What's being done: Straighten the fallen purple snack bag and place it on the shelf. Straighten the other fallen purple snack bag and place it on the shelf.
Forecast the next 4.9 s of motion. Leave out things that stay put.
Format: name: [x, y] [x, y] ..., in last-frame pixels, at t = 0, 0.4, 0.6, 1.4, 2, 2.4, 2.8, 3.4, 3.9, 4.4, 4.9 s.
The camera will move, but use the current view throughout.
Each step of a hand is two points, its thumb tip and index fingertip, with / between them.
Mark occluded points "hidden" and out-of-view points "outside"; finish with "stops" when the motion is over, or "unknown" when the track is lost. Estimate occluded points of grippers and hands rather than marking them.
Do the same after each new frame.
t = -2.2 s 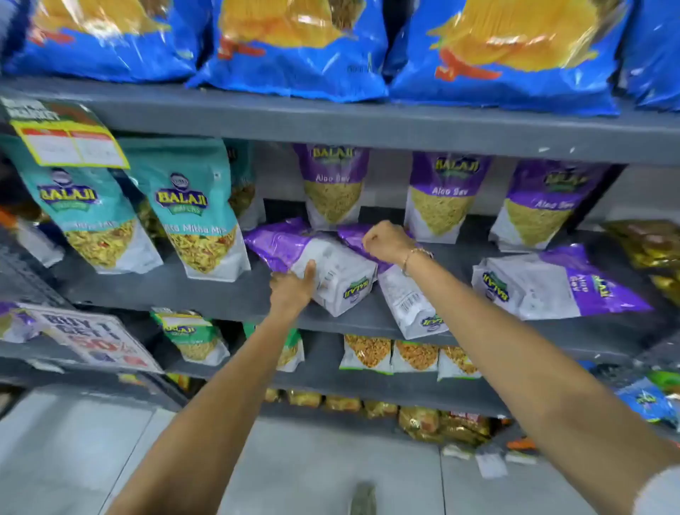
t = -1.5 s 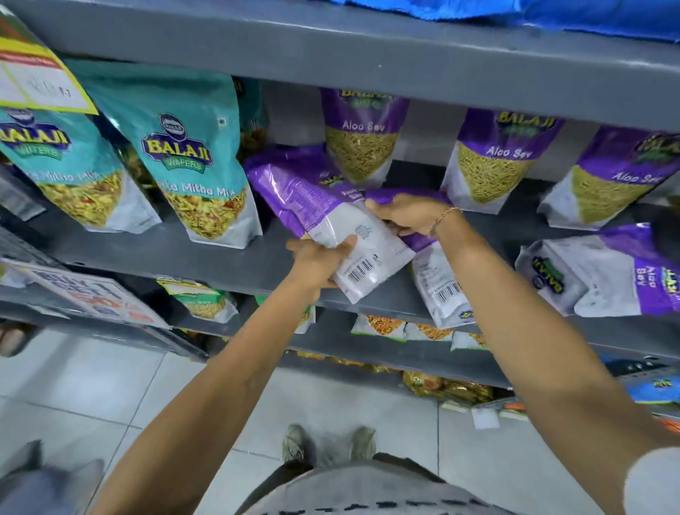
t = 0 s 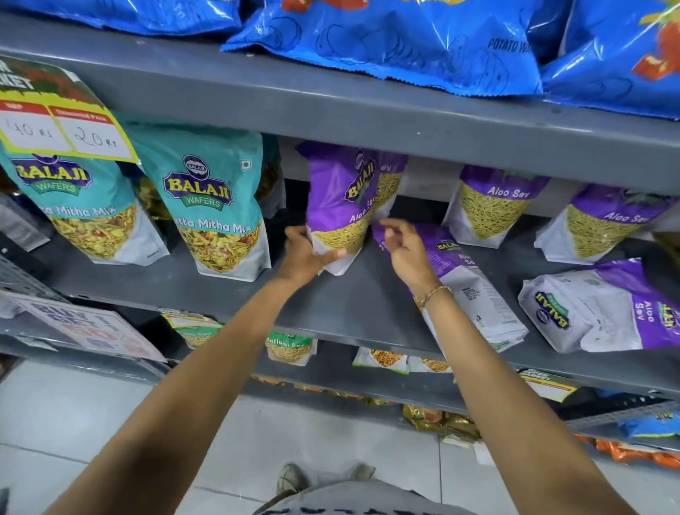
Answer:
purple Balaji Aloo Sev bag: [341, 204] [336, 198] [338, 202] [327, 213] stops
purple Balaji Aloo Sev bag: [461, 284] [461, 284] [461, 284] [461, 284] [449, 286] [463, 267] [459, 225] [456, 224] [455, 219] [445, 221] [446, 221]
left hand: [346, 251]/[307, 232] [344, 244]/[310, 210] [340, 245]/[307, 209] [347, 281]/[330, 279] [455, 286]/[430, 296] [479, 302]/[462, 288] [452, 255]/[444, 225] [460, 283]/[436, 266] [469, 267]/[415, 240] [421, 250]/[411, 227] [447, 258]/[414, 222]
right hand: [388, 233]/[378, 223] [345, 241]/[365, 206] [340, 247]/[353, 219] [388, 261]/[384, 244] [493, 274]/[491, 279] [505, 284]/[498, 285] [464, 262]/[474, 238] [458, 260]/[475, 237] [508, 248]/[465, 245] [467, 242]/[485, 220] [451, 255]/[466, 230]

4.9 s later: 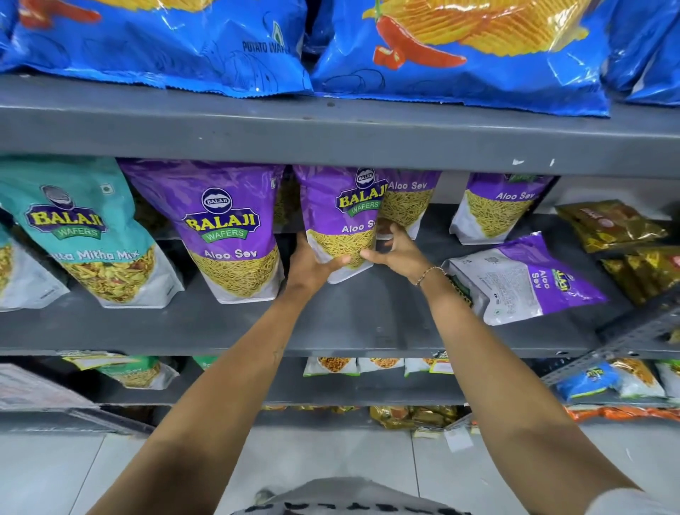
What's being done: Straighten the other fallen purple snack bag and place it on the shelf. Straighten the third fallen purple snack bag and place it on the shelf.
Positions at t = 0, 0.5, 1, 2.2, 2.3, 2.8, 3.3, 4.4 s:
purple Balaji Aloo Sev bag: [343, 220] [349, 225] [355, 231] [349, 233] stops
purple Balaji Aloo Sev bag: [521, 281] [521, 281] [521, 281] [529, 284] [542, 279] [483, 220] [473, 223] [472, 225]
left hand: [353, 256]/[321, 224] [342, 271]/[326, 236] [340, 286]/[310, 251] [498, 263]/[477, 277] [500, 274]/[487, 284] [466, 270]/[441, 245] [479, 287]/[465, 276] [451, 284]/[434, 246]
right hand: [360, 252]/[374, 226] [355, 272]/[363, 238] [356, 294]/[374, 258] [515, 303]/[514, 301] [518, 310]/[521, 306] [500, 258]/[509, 230] [488, 262]/[486, 245] [472, 271]/[481, 238]

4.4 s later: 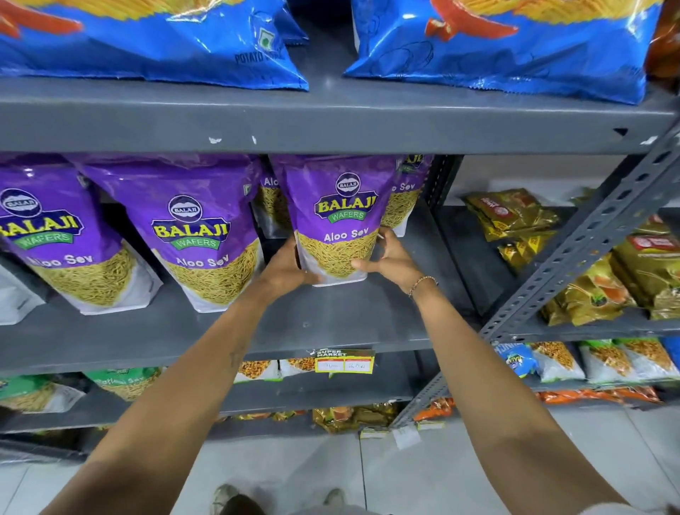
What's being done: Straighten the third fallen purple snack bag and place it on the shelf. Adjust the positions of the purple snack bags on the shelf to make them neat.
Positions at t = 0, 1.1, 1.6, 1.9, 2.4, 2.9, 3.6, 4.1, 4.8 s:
purple Balaji Aloo Sev bag: [191, 231] [191, 231] [191, 231] [191, 231] [191, 231] [201, 231] [276, 228] [274, 228] [247, 229]
purple Balaji Aloo Sev bag: [339, 218] [357, 225] [410, 226] stops
left hand: [329, 280]/[315, 242] [343, 296]/[322, 265] [388, 293]/[363, 262] [388, 293]/[365, 261] [247, 307]/[233, 310] [216, 295]/[183, 266] [278, 289]/[253, 264] [278, 288]/[252, 262] [91, 298]/[48, 286]
right hand: [349, 264]/[367, 231] [367, 290]/[377, 259] [412, 289]/[419, 259] [407, 279]/[424, 246] [351, 313]/[350, 301] [227, 295]/[250, 265] [297, 289]/[313, 261] [297, 289]/[320, 256] [176, 298]/[181, 287]

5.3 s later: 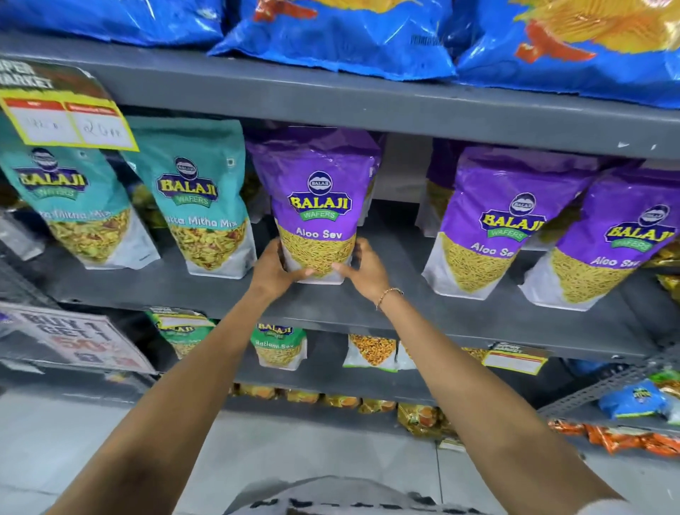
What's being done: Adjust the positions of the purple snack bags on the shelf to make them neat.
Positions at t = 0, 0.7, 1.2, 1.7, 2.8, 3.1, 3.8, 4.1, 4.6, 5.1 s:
purple Balaji Aloo Sev bag: [317, 205] [346, 210] stops
purple Balaji Aloo Sev bag: [497, 223] [497, 223] [497, 223] [497, 223] [498, 222] [497, 221] [492, 227] [488, 226] [485, 227] [481, 227]
left hand: [315, 270]/[290, 239] [344, 271]/[317, 236] [341, 266]/[319, 236] [341, 268]/[320, 235] [340, 270]/[316, 241] [339, 271]/[317, 242] [338, 278]/[309, 252] [395, 301]/[381, 293] [464, 291]/[423, 252] [464, 289]/[434, 265]
right hand: [331, 264]/[346, 245] [396, 172]/[418, 142] [404, 151]/[401, 142] [332, 134]/[349, 121] [468, 281]/[499, 251] [470, 288]/[485, 260] [471, 291]/[490, 265] [481, 302]/[504, 264] [595, 296]/[623, 296] [582, 298]/[598, 267]

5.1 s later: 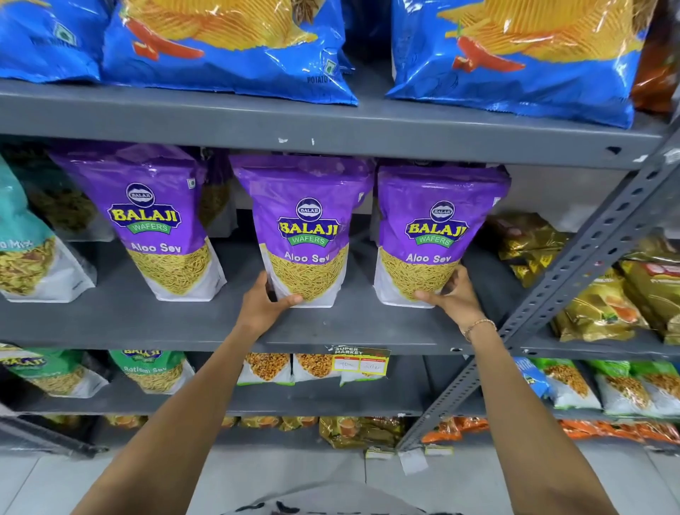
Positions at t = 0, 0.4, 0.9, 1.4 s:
right hand: [413, 294]/[437, 263] [420, 299]/[439, 265] [420, 300]/[439, 266] [417, 264]/[421, 262]

